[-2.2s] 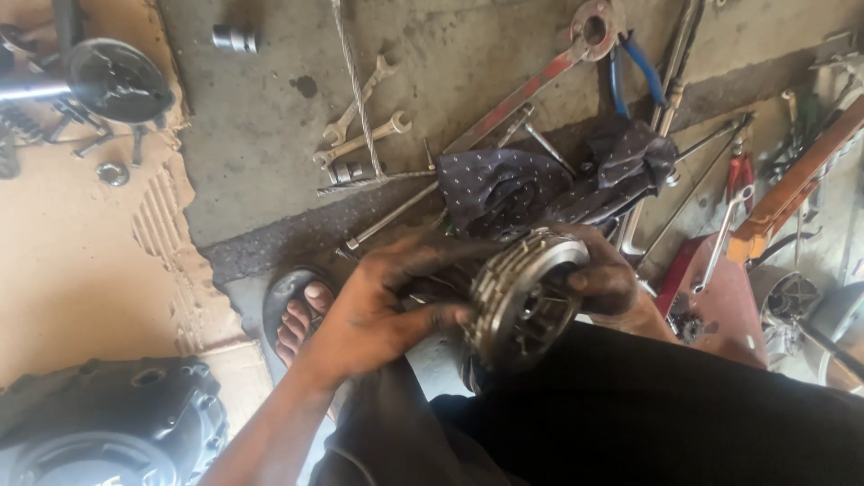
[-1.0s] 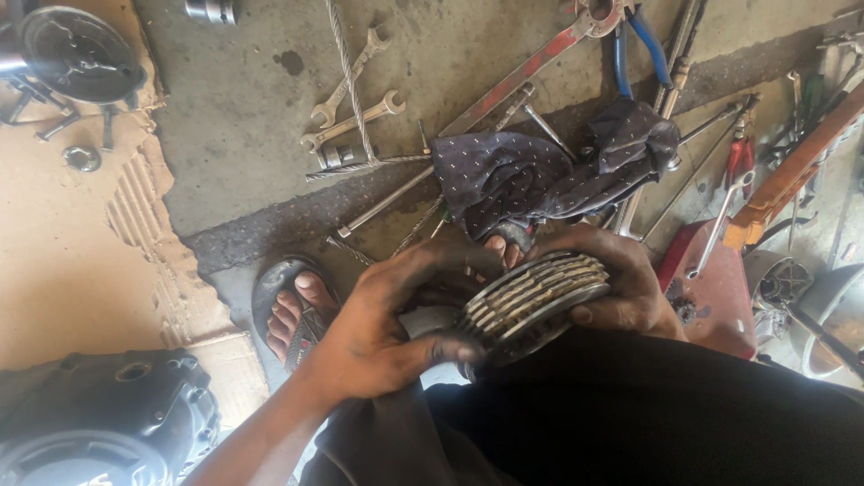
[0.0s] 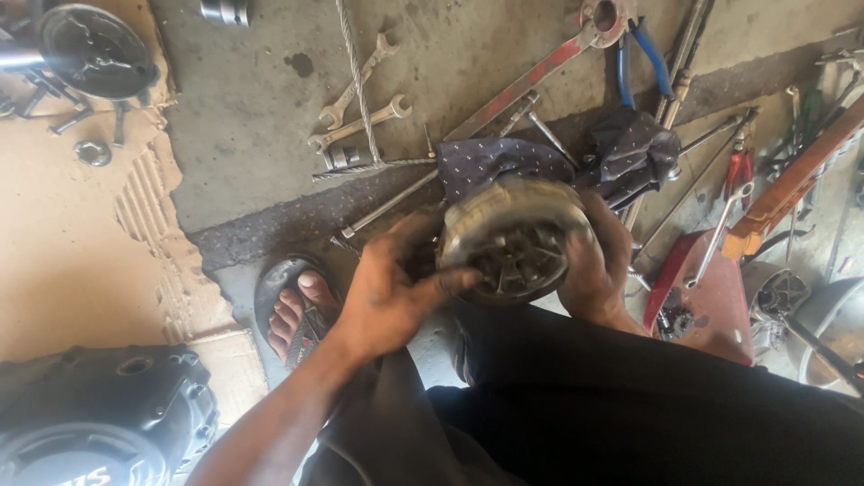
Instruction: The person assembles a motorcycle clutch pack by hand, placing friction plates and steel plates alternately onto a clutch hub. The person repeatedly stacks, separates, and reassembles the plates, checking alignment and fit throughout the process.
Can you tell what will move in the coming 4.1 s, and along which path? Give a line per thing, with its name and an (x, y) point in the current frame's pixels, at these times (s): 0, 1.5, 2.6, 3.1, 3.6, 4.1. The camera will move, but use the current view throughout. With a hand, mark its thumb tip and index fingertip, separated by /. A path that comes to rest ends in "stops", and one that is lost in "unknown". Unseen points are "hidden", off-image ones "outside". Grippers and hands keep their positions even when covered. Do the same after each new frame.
clutch plate stack on pressure plate: (505, 219) (476, 224) (461, 227) (470, 230) (459, 177) (451, 185)
round metal clutch hub: (514, 250) (501, 243) (487, 227) (496, 230) (499, 179) (488, 187)
left hand: (474, 284)/(462, 225) (385, 164)/(500, 167) (444, 143)/(520, 136) (449, 138)/(530, 113) (354, 85)/(513, 79) (390, 121)/(493, 110)
right hand: (586, 236)/(551, 204) (543, 203)/(545, 172) (467, 290)/(464, 192) (477, 295)/(481, 182) (464, 247)/(493, 115) (444, 259)/(453, 113)

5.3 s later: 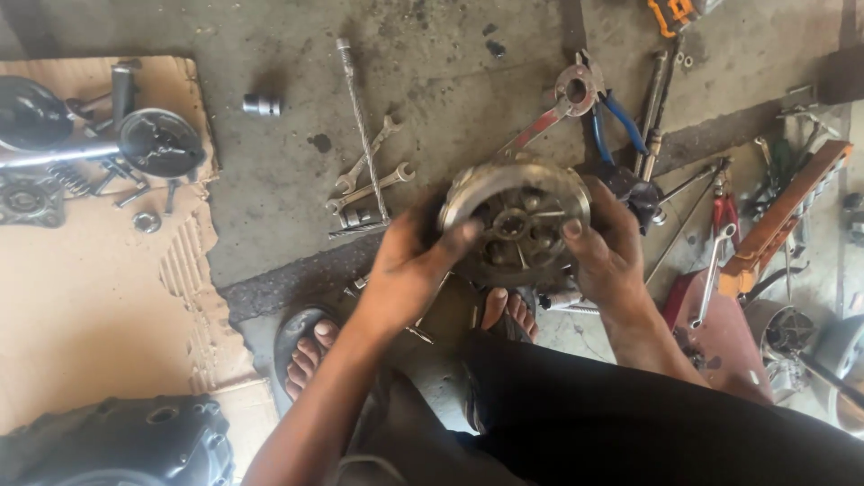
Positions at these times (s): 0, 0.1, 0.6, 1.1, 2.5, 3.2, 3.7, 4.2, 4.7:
clutch plate stack on pressure plate: (510, 203) (519, 202) (514, 254) (513, 275) (447, 255) (447, 257) stops
round metal clutch hub: (514, 224) (521, 242) (514, 279) (507, 313) (464, 251) (477, 253) (484, 257) stops
left hand: (474, 228)/(470, 188) (475, 255)/(467, 208) (466, 290)/(463, 222) (460, 286)/(466, 239) (389, 207)/(467, 202) (407, 207)/(483, 200) (408, 200)/(490, 201) (410, 201)/(493, 202) (413, 209)/(487, 208)
right hand: (568, 224)/(551, 187) (575, 247)/(559, 196) (544, 287)/(560, 229) (524, 304)/(557, 249) (476, 294)/(508, 204) (471, 326)/(479, 196) (479, 330)/(485, 201) (483, 330)/(480, 214) (479, 331)/(474, 212)

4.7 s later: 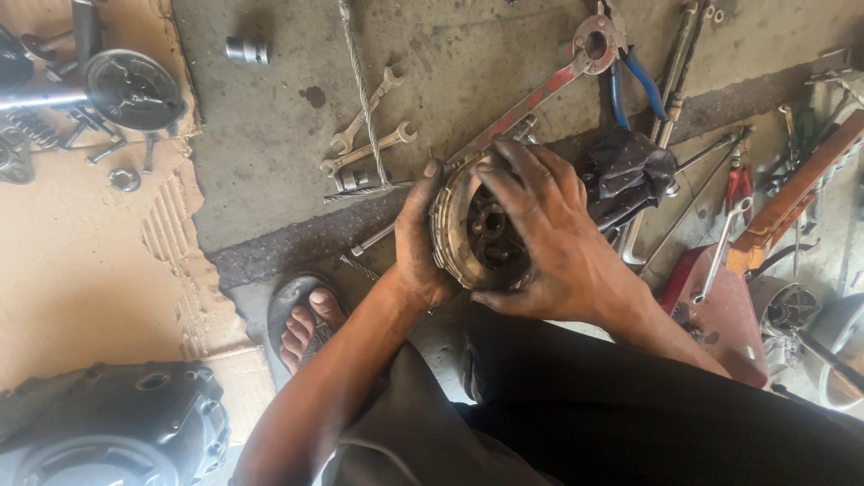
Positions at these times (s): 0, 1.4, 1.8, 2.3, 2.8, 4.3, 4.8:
clutch plate stack on pressure plate: (459, 223) (473, 221) (456, 228) (484, 202) (460, 195) (424, 217) (444, 239)
round metal clutch hub: (494, 220) (607, 195) (642, 183) (641, 187) (566, 178) (511, 195) (494, 189)
left hand: (418, 167)/(498, 168) (415, 187)/(470, 179) (396, 197)/(442, 181) (442, 170)/(470, 169) (411, 171)/(435, 166) (388, 199)/(403, 189) (403, 220)/(415, 211)
right hand: (484, 299)/(487, 171) (601, 256)/(617, 135) (724, 207)/(645, 156) (731, 191)/(652, 157) (608, 171)/(565, 159) (495, 229)/(520, 157) (483, 241)/(486, 223)

